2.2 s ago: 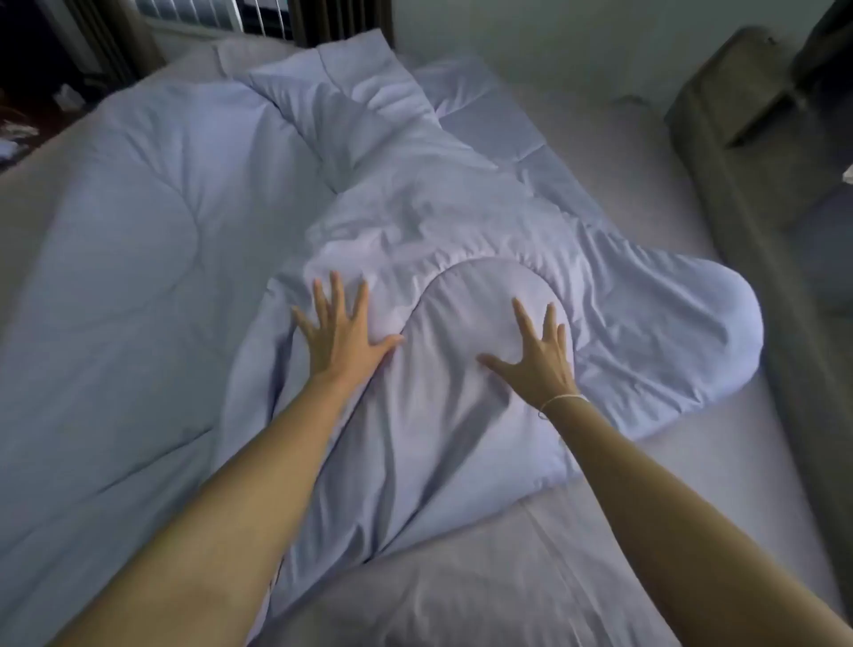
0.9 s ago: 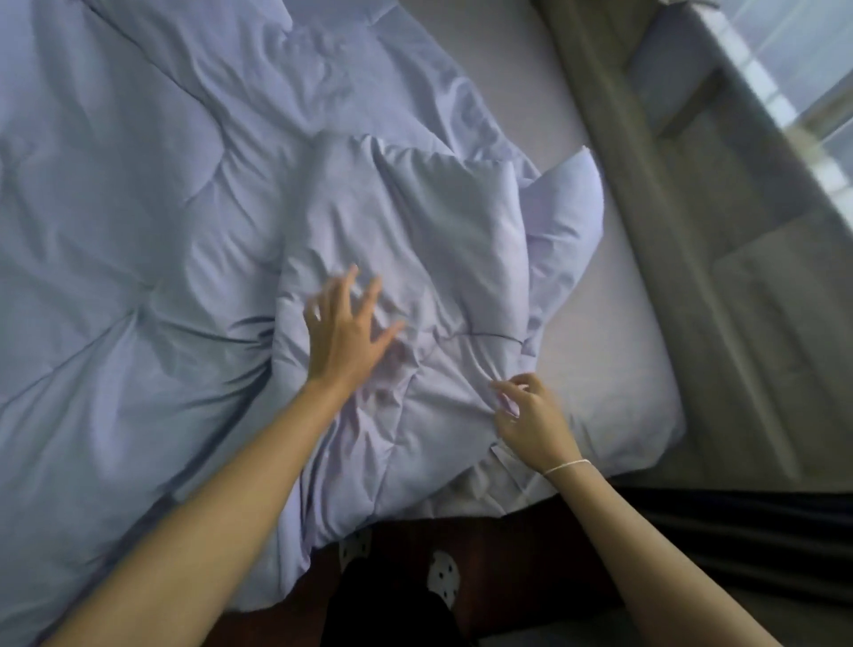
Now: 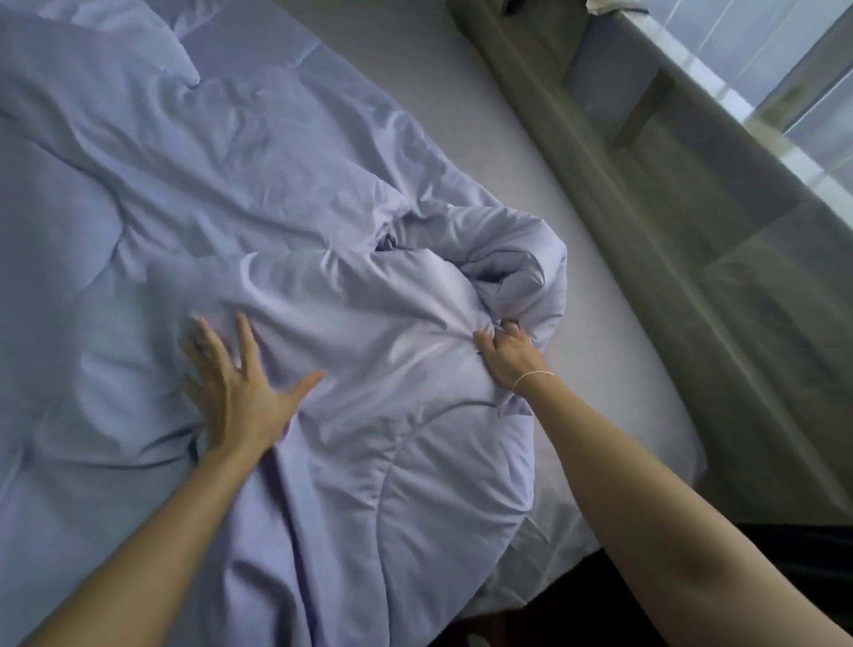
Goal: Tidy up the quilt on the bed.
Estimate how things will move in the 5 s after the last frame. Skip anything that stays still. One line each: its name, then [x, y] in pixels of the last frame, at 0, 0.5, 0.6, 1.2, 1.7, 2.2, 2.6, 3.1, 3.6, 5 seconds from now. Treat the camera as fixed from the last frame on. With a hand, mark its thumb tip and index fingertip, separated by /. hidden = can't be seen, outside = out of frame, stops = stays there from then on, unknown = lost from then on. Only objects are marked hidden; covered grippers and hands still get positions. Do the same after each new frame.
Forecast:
lavender quilt: [253, 280] [376, 319] [409, 327] [495, 369] [495, 369] [495, 369] [495, 369] [41, 353] outside outside
left hand: [318, 374]/[244, 322] [460, 380]/[465, 336] [539, 406]/[546, 360] [564, 487]/[539, 411] [555, 486]/[519, 413] [331, 477]/[300, 422] [113, 382]/[25, 331] [29, 364]/[30, 353] outside unknown
right hand: [481, 328]/[486, 335] [695, 386]/[700, 385] [780, 396]/[778, 397] [656, 478]/[650, 430] [648, 446]/[666, 413] [505, 484]/[514, 428] [225, 386]/[251, 321] [183, 332]/[230, 268] outside/[18, 295] outside

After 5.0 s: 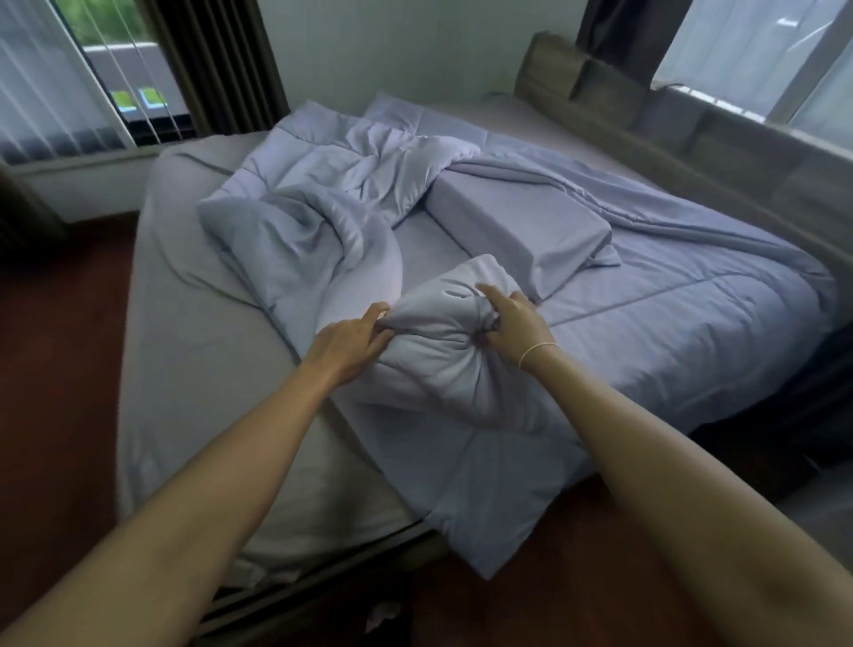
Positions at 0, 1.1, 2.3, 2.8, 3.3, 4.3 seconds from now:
lavender quilt: [480, 287] [182, 368] [226, 346] [225, 340] [474, 344] [474, 344]
left hand: [392, 331]/[386, 309] outside [105, 460]/[134, 413] outside/[3, 392] [17, 364]/[24, 355] [98, 190]/[118, 181]
right hand: [485, 335]/[478, 291] [140, 524]/[172, 494] [172, 474]/[218, 431] [156, 486]/[208, 433] [170, 455]/[214, 432] [139, 200]/[172, 193]

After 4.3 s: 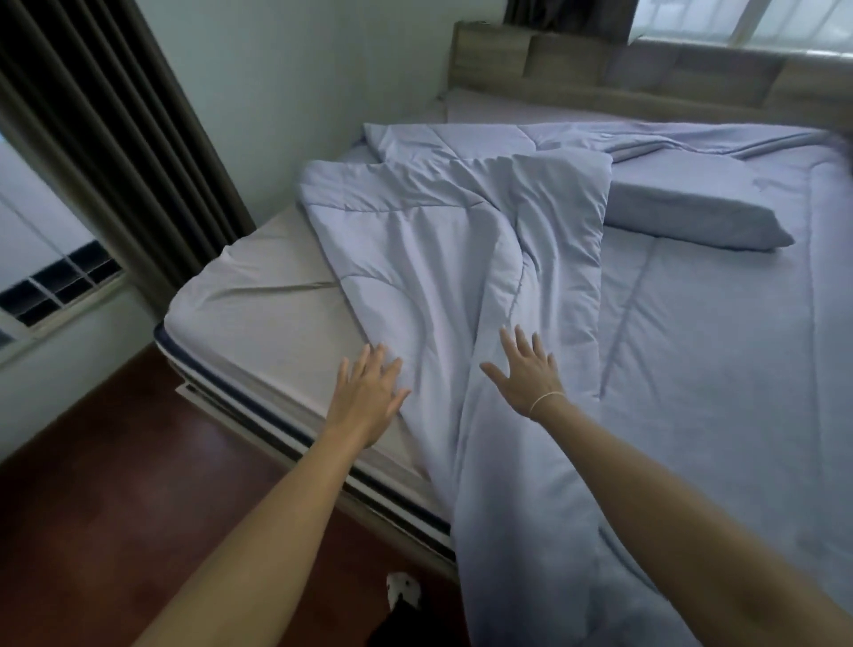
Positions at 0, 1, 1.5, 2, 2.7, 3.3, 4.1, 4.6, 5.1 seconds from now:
lavender quilt: [600, 327] [600, 327] [494, 278] [468, 272] [447, 295] [347, 250] [485, 235] stops
left hand: [406, 387]/[397, 358] [432, 261]/[436, 241] [449, 284]/[450, 274] [337, 321]/[329, 328] [381, 311]/[395, 290] [219, 294]/[241, 270] [178, 322]/[195, 304] [195, 323]/[205, 287] [188, 271]/[202, 248]
right hand: [485, 362]/[505, 328] [475, 285]/[513, 259] [479, 325]/[508, 302] [363, 364]/[385, 356] [449, 356]/[468, 324] [296, 309]/[307, 284] [222, 336]/[241, 310] [237, 365]/[258, 322] [237, 296]/[261, 283]

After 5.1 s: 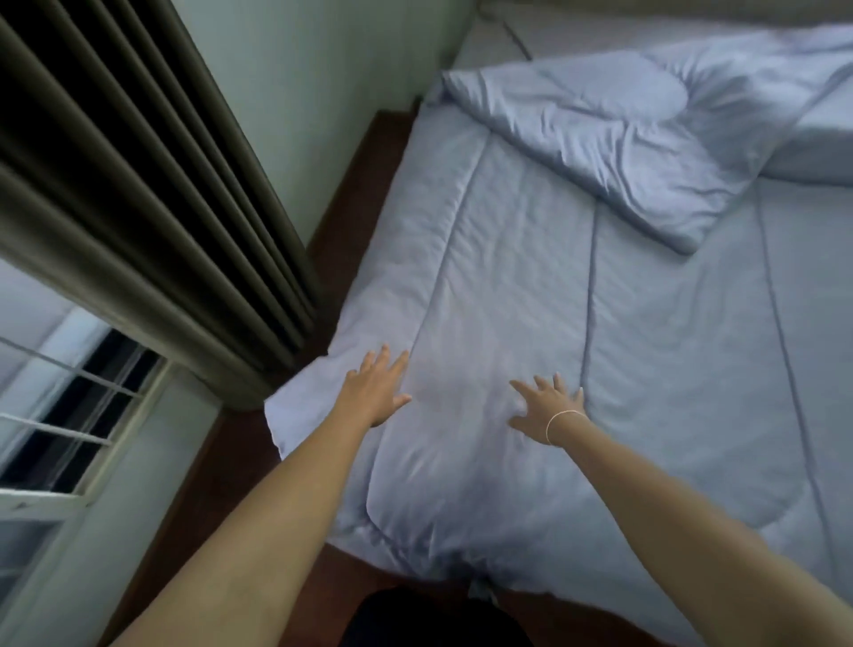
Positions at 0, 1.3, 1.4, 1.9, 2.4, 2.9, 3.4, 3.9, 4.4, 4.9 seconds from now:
lavender quilt: [613, 280] [613, 280] [613, 280] [613, 280] [613, 280] [613, 280] [610, 176] [598, 155] [597, 172] [571, 174]
left hand: [409, 392]/[403, 345] [346, 77]/[357, 49] [359, 60]/[370, 35] [431, 12]/outside [493, 0]/outside [536, 40]/[550, 41] [553, 68]/[561, 70] [565, 60]/[563, 61] [532, 22]/[546, 22] [555, 76]/[571, 78]
right hand: [507, 415]/[512, 378] [431, 105]/[467, 88] [446, 98]/[481, 86] [490, 70]/[516, 69] [529, 54]/[555, 65] [545, 93]/[575, 106] [541, 98]/[548, 104] [529, 82]/[534, 93] [540, 74]/[564, 94] [529, 98]/[552, 104]

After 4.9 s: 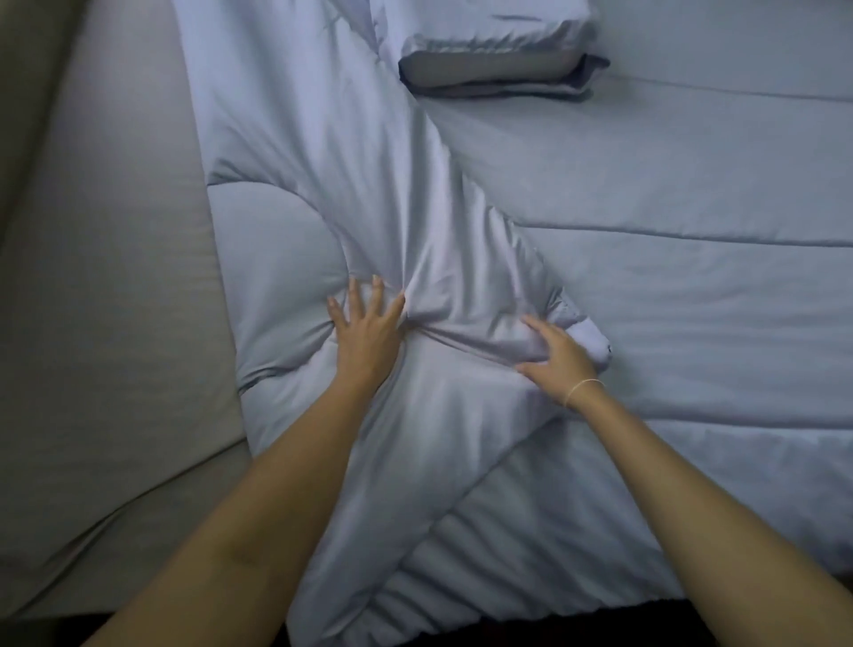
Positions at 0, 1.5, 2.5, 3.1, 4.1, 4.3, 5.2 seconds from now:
lavender quilt: [507, 293] [115, 224] outside outside outside outside outside
left hand: [395, 327]/[393, 296] outside outside outside outside outside outside
right hand: [518, 367]/[525, 321] [304, 384]/[332, 304] [308, 389]/[329, 306] [305, 390]/[328, 312] [305, 380]/[329, 310] [170, 379]/[208, 328] outside

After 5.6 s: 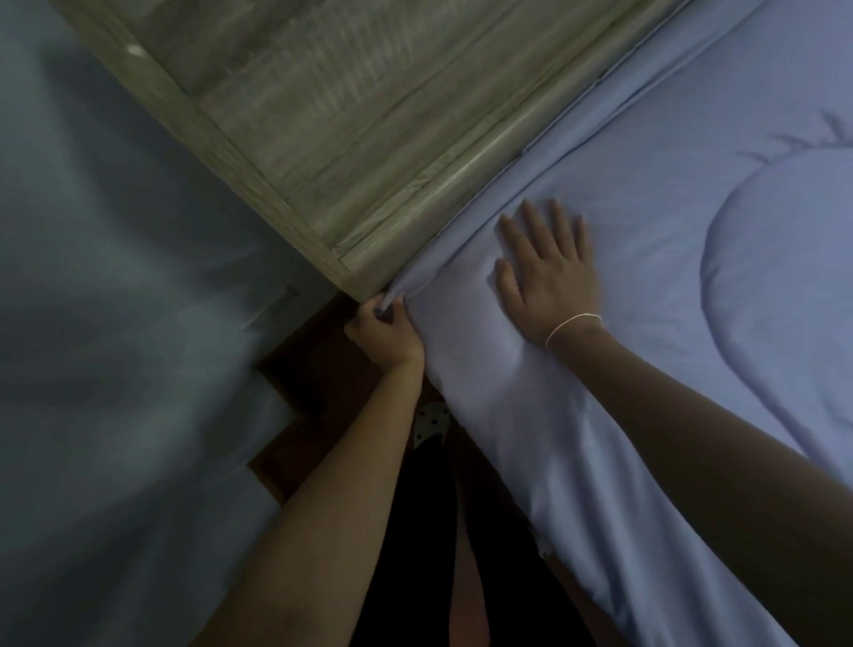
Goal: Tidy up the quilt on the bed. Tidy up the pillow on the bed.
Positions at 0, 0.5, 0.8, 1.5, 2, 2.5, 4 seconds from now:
lavender quilt: [666, 280] [673, 288] [758, 318] stops
left hand: [397, 295]/[377, 298] [384, 300]/[377, 313] [474, 294]/[453, 265] [593, 330]/[597, 271] [617, 424]/[579, 342] unknown
right hand: [501, 262]/[510, 218] [494, 271]/[504, 228] [629, 242]/[663, 198] [683, 351]/[719, 310] [753, 489]/[739, 435] unknown

